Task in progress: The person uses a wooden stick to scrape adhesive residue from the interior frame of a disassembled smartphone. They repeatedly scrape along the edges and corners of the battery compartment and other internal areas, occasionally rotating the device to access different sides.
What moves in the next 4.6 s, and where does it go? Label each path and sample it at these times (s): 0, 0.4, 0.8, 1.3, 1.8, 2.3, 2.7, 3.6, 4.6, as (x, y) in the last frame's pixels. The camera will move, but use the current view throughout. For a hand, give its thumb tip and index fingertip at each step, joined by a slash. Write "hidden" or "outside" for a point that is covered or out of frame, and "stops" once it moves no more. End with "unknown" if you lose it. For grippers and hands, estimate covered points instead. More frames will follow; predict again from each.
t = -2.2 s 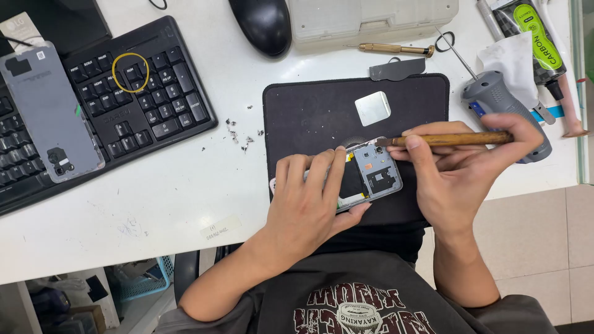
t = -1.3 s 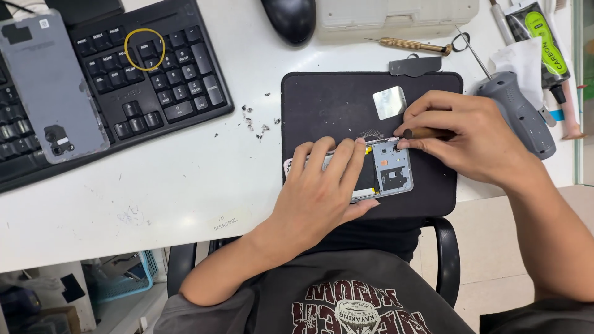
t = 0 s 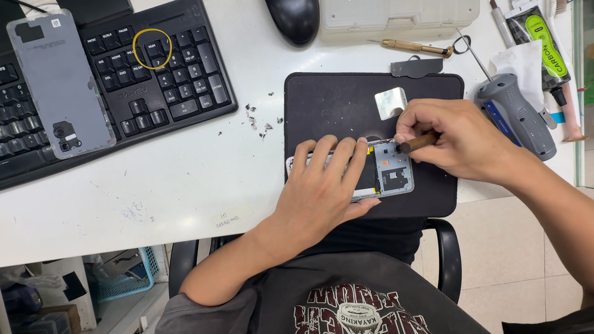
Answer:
wooden-handled scraper: (424, 140) (433, 136) (432, 135) (412, 148) (411, 136) (440, 121) (440, 209) (487, 166) (464, 155)
left hand: (372, 204)/(360, 143) (372, 203)/(360, 142) (373, 204)/(361, 142) (372, 202)/(359, 142) (374, 203)/(360, 141) (378, 206)/(361, 139) (391, 206)/(397, 188) (261, 124)/(269, 97) (366, 211)/(361, 148)
right hand: (409, 152)/(409, 138) (414, 142)/(416, 136) (418, 144)/(417, 128) (404, 151)/(401, 135) (403, 150)/(403, 133) (427, 130)/(426, 124) (408, 211)/(406, 202) (454, 162)/(446, 176) (434, 154)/(440, 149)

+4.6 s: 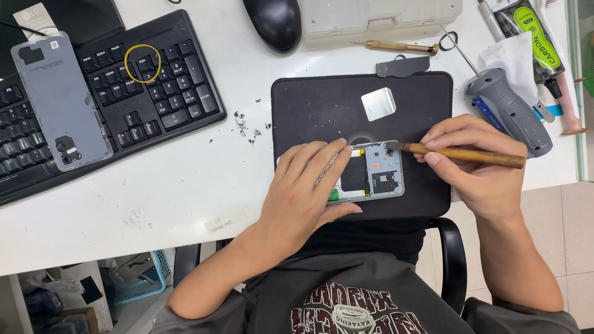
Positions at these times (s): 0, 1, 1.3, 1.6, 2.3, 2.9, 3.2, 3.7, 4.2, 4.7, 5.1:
wooden-handled scraper: (455, 154) (442, 156) (453, 149) (448, 152) (446, 156) (435, 152) (443, 156) (433, 153) (434, 159) stops
right hand: (425, 154)/(431, 149) (413, 154)/(414, 144) (426, 146)/(426, 144) (420, 148)/(420, 141) (417, 149)/(418, 143) (406, 149)/(405, 142) (414, 149)/(414, 142) (405, 148)/(405, 142) (405, 153)/(406, 145) (407, 149)/(409, 143) (410, 150)/(411, 143)

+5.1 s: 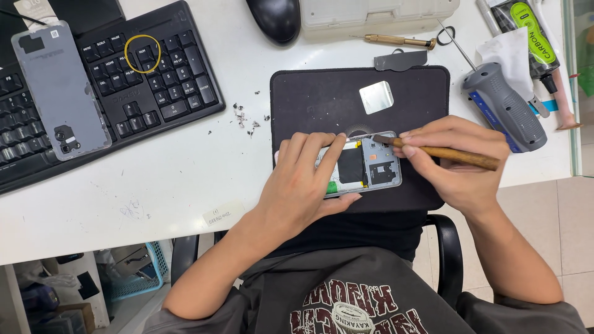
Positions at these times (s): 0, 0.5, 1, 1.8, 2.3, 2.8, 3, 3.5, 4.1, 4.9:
wooden-handled scraper: (435, 151) (431, 150) (411, 148) (392, 165) (397, 138) (405, 156) (401, 159) (394, 144) (402, 127) (389, 146)
right hand: (407, 144)/(408, 137) (403, 146)/(404, 139) (379, 149)/(367, 124) (370, 144)/(379, 135) (371, 138)/(378, 131) (375, 145)/(372, 133) (369, 147)/(370, 136) (374, 155)/(381, 135) (377, 135)/(383, 131) (374, 146)/(371, 130)

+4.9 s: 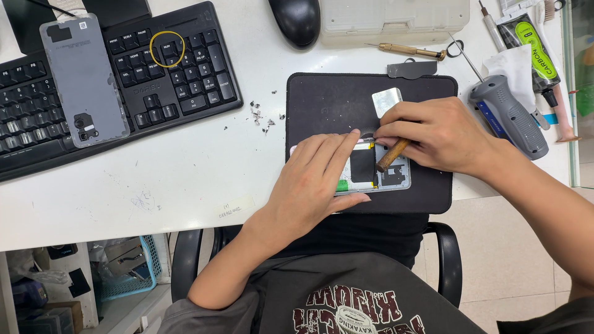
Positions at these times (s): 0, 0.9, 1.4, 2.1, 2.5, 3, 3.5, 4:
wooden-handled scraper: (398, 148) (399, 134) (401, 128) (395, 135) (384, 157) (406, 119) (401, 118) (452, 115)
left hand: (364, 202)/(355, 132) (366, 203)/(358, 130) (367, 203)/(360, 130) (367, 205)/(356, 131) (366, 204)/(354, 131) (368, 207)/(356, 131) (383, 161)/(369, 141) (295, 138)/(309, 123)
right hand: (384, 147)/(381, 132) (388, 147)/(388, 137) (392, 141)/(387, 131) (389, 143)/(370, 133) (371, 148)/(379, 133) (389, 127)/(389, 118) (371, 148)/(367, 147) (409, 125)/(375, 127)

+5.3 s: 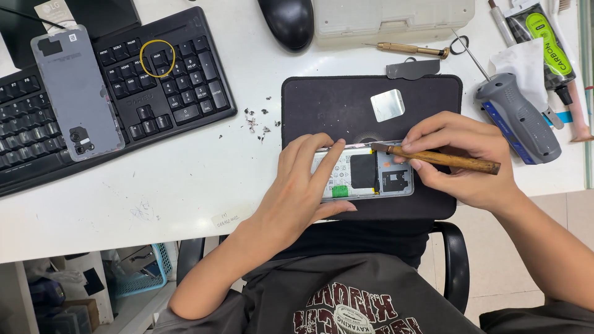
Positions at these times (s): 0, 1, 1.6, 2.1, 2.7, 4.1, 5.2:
wooden-handled scraper: (435, 158) (436, 158) (421, 158) (424, 161) (438, 154) (382, 166) (404, 151)
left hand: (350, 212)/(340, 145) (350, 210)/(342, 147) (349, 210)/(342, 149) (349, 209)/(342, 148) (351, 211)/(342, 145) (350, 213)/(328, 135) (360, 189)/(335, 145)
right hand: (413, 162)/(407, 148) (412, 158)/(406, 145) (399, 165)/(391, 152) (401, 162)/(395, 149) (413, 154)/(407, 142) (371, 162)/(372, 141) (363, 155)/(365, 148)

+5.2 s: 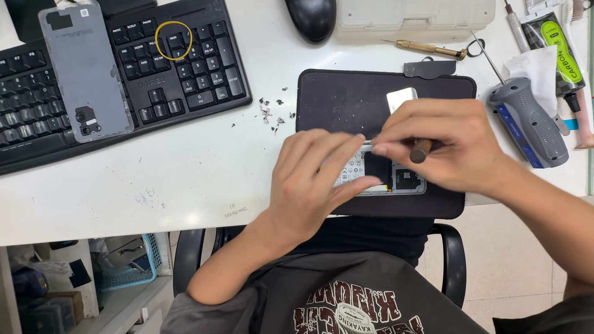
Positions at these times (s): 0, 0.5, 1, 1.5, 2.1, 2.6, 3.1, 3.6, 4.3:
wooden-handled scraper: (423, 147) (431, 134) (524, 126) (497, 147) (481, 175) (470, 168) (469, 183) (470, 181) (436, 162)
left hand: (377, 183)/(356, 137) (351, 173)/(356, 152) (275, 132)/(271, 130) (279, 125)/(276, 119) (379, 210)/(380, 138) (376, 200)/(381, 140) (376, 200)/(380, 140) (378, 202)/(381, 140) (353, 204)/(339, 141)
right hand: (381, 149)/(383, 142) (392, 167)/(391, 149) (572, 96)/(496, 131) (476, 143)/(478, 136) (458, 158)/(466, 160) (451, 153)/(457, 160) (453, 159)/(464, 166) (451, 159)/(459, 162) (411, 156)/(419, 149)

